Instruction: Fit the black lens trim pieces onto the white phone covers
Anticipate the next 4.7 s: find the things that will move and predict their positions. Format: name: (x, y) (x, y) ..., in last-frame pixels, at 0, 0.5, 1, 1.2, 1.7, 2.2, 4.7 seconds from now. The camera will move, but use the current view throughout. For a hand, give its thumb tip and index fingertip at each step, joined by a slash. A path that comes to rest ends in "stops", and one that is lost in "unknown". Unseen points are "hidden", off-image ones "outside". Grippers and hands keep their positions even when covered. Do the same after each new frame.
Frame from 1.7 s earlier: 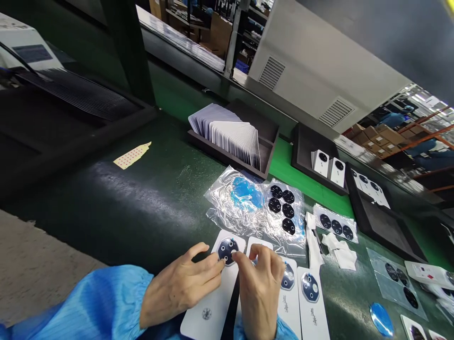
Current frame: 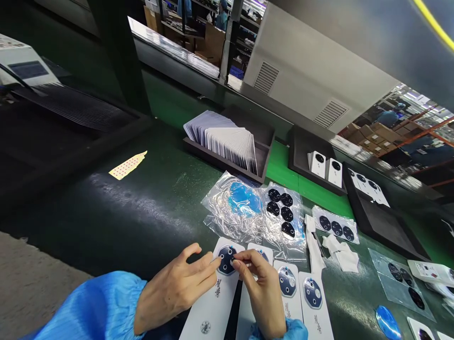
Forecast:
left hand: (212, 271)/(216, 276) (210, 272)/(213, 276) (213, 273)/(215, 276) (212, 274)/(215, 277) (211, 274)/(213, 277) (213, 275)/(215, 279) (231, 270)/(242, 269)
right hand: (235, 258)/(232, 260) (232, 246)/(223, 254) (235, 245)/(227, 252) (232, 246)/(225, 255) (231, 248)/(225, 258) (231, 245)/(228, 256) (274, 338)/(271, 302)

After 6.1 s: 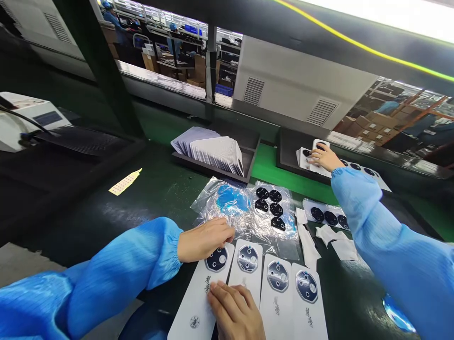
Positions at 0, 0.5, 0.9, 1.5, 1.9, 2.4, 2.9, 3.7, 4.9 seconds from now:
peeled blue protective films: hidden hidden hidden (243, 310) (248, 315) (251, 314) (251, 312) (272, 339) (287, 335)
left hand: (220, 238)/(226, 246) (221, 244)/(225, 256) (206, 269)/(211, 287) (243, 254)/(251, 261) (248, 260)/(258, 265) (252, 242)/(258, 249) (253, 243)/(257, 253) (241, 300)/(248, 317) (281, 265)/(292, 273)
right hand: (219, 302)/(208, 296) (218, 298)/(208, 294) (218, 300)/(206, 293) (253, 313)/(240, 306) (262, 305)/(242, 301) (264, 302)/(245, 303) (262, 304)/(246, 306) (278, 334)/(262, 330) (294, 329)/(277, 324)

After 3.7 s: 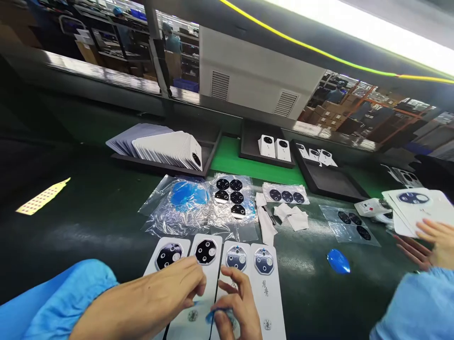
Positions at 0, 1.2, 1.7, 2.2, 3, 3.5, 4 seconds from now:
peeled blue protective films: (215, 316) (237, 307) (236, 306) (237, 304) (265, 304) (263, 302) (261, 301)
left hand: (185, 289)/(190, 302) (236, 246)/(245, 250) (236, 243)/(244, 249) (234, 263)/(238, 277) (254, 259)/(264, 270) (255, 265)/(270, 271) (263, 248)/(270, 252)
right hand: (220, 309)/(208, 311) (243, 300)/(229, 300) (424, 275)/(388, 268) (273, 294)/(269, 276) (269, 298)/(259, 290) (270, 298)/(260, 288) (260, 297)/(261, 283)

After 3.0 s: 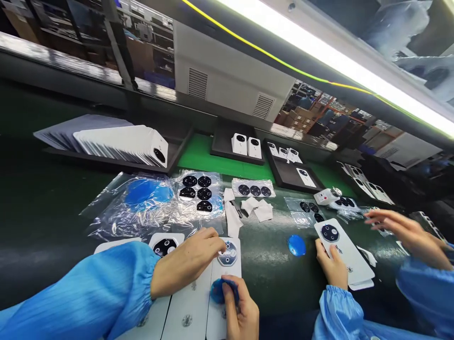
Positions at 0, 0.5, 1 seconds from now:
left hand: (211, 249)/(221, 258) (215, 256)/(230, 259) (226, 239)/(232, 242)

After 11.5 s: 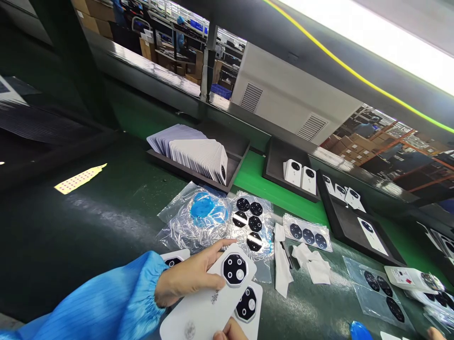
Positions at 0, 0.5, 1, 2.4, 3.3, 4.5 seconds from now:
white phone cover: (210, 300) (211, 298) (212, 304) (196, 315) (210, 268) (205, 271)
round black lens trim: (254, 242) (254, 242) (254, 242) (257, 248) (259, 250) (258, 257)
left hand: (227, 289)/(236, 242) (230, 287)/(235, 236) (222, 302)/(237, 246) (211, 308)/(225, 241) (226, 242)/(220, 211) (223, 248)/(221, 210)

